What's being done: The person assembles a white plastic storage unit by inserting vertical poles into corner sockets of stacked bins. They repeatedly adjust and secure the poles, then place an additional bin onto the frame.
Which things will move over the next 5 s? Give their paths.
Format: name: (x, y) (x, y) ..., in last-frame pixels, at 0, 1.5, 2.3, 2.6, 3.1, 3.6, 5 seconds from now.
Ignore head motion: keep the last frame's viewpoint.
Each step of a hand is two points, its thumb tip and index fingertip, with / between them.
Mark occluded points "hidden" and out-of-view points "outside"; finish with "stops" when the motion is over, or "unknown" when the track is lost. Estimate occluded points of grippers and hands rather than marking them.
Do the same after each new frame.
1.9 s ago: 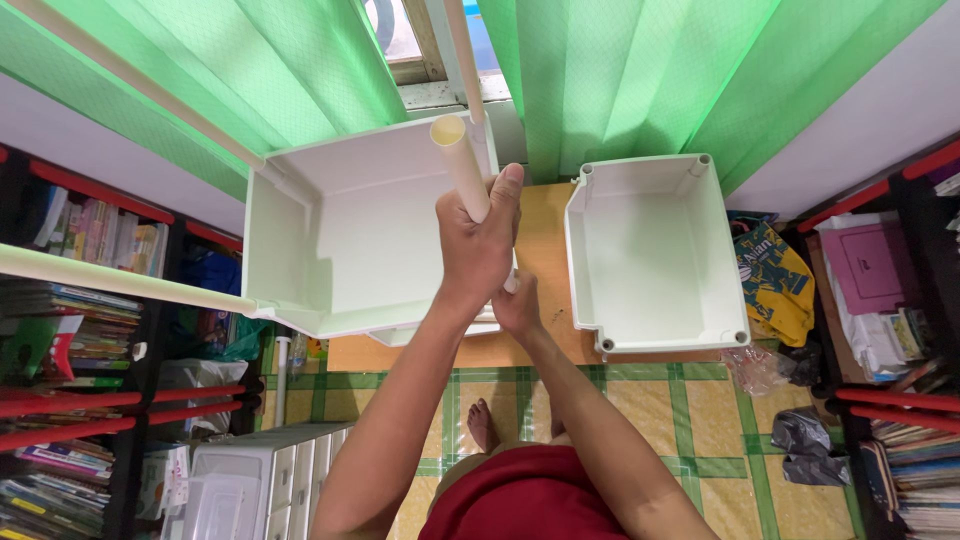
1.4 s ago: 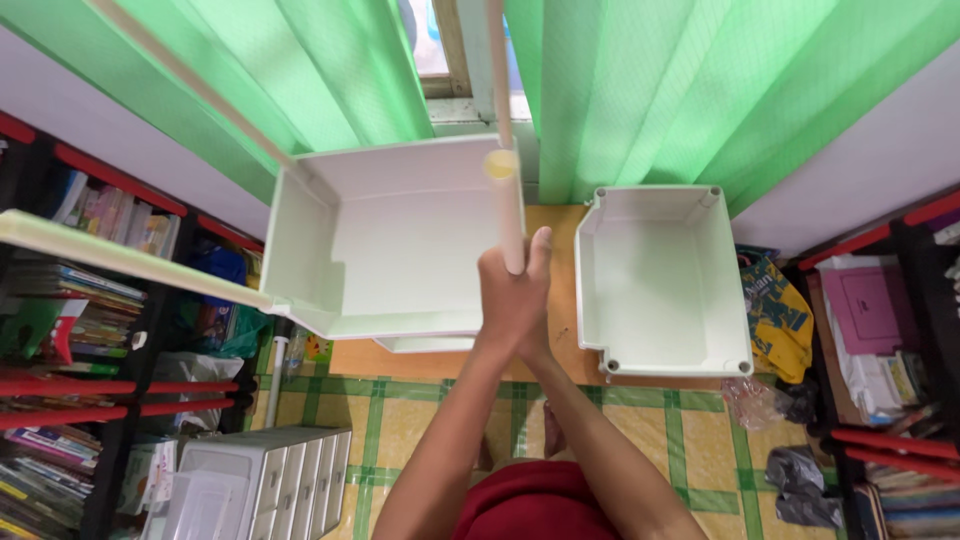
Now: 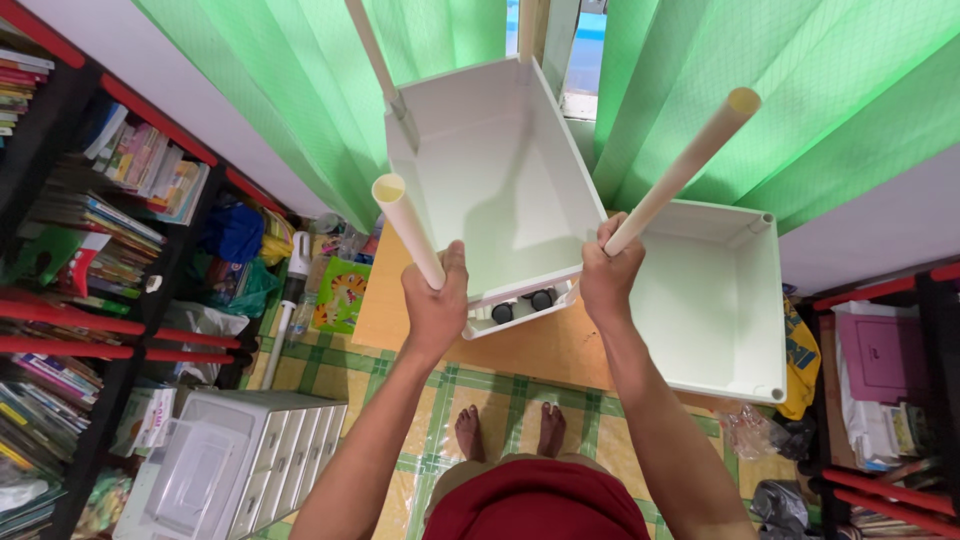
white plastic bin rack with poles: (492, 183) (501, 188) (481, 180) (471, 179) (490, 184) (471, 183) (472, 188)
cream plastic pole: (418, 243) (414, 241) (357, 322) (374, 274) (448, 247) (464, 252) (482, 266)
left hand: (457, 248)/(454, 291) (459, 277)/(447, 277) (471, 287)/(450, 295) (466, 292)/(449, 300) (467, 278)/(454, 282) (459, 282)/(446, 290) (459, 278)/(443, 291)
right hand: (595, 250)/(606, 249) (590, 300)/(634, 279) (452, 171)/(440, 221) (454, 142)/(461, 217) (421, 250)/(437, 291) (442, 246)/(446, 293) (450, 260)/(458, 302)

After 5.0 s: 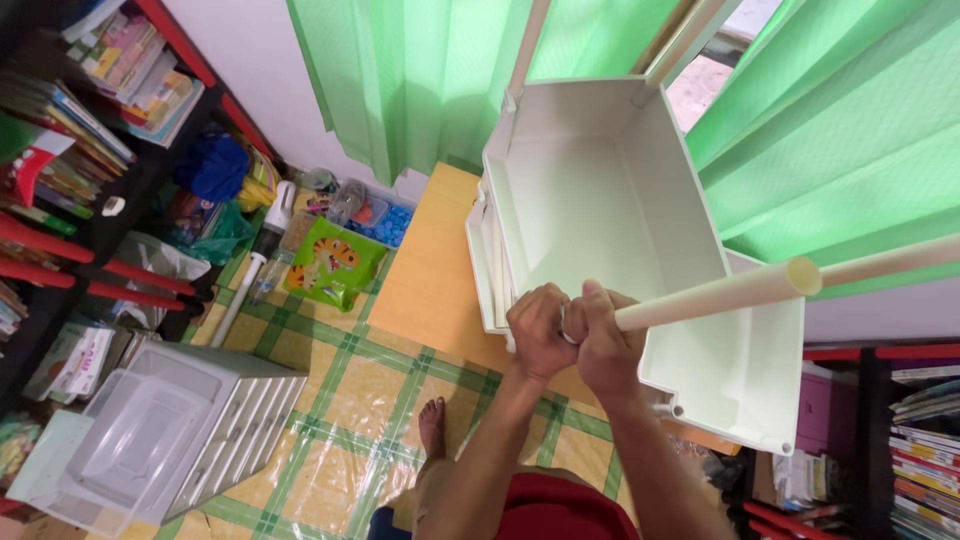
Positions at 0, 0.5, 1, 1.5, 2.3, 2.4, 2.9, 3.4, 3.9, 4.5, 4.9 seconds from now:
white plastic bin rack with poles: (597, 202) (597, 198) (613, 201) (629, 215) (613, 224) (613, 224) (613, 224) (613, 224) (618, 215) (580, 210) (584, 212)
cream plastic pole: (675, 307) (666, 298) (662, 319) (662, 319) (662, 319) (662, 319) (662, 319) (644, 325) (644, 317) (647, 312) (661, 304)
left hand: (580, 297)/(560, 307) (601, 325)/(557, 315) (616, 344)/(577, 315) (628, 353)/(594, 323) (539, 383)/(529, 355) (538, 395)/(532, 382) (463, 439)/(456, 447) (612, 383)/(599, 322) (718, 388)/(656, 370) (733, 319)/(693, 354) (745, 308)/(696, 351)
right hand: (591, 280)/(593, 326) (571, 300)/(588, 336) (645, 353)/(658, 340) (617, 502)/(614, 510) (610, 509)/(604, 519) (589, 484)/(587, 488) (631, 362)/(666, 336) (581, 308)/(589, 348) (599, 292)/(575, 301) (571, 310)/(591, 295) (567, 316)/(586, 289)

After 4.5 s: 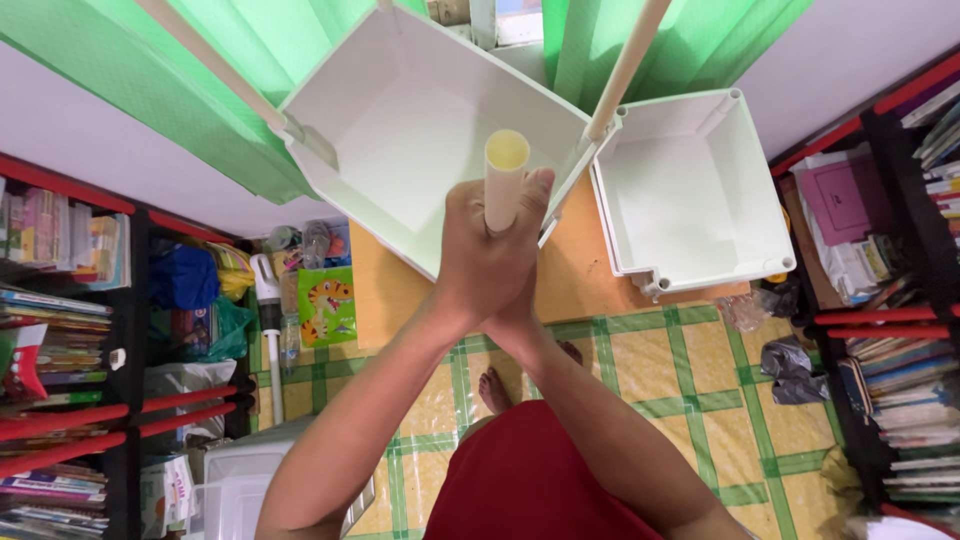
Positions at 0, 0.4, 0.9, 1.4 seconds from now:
left hand: (544, 177)/(531, 231) (541, 162)/(526, 227) (435, 257)/(412, 234) (446, 267)/(387, 223)
right hand: (466, 242)/(482, 217) (459, 250)/(468, 215) (447, 225)/(473, 276) (455, 234)/(481, 281)

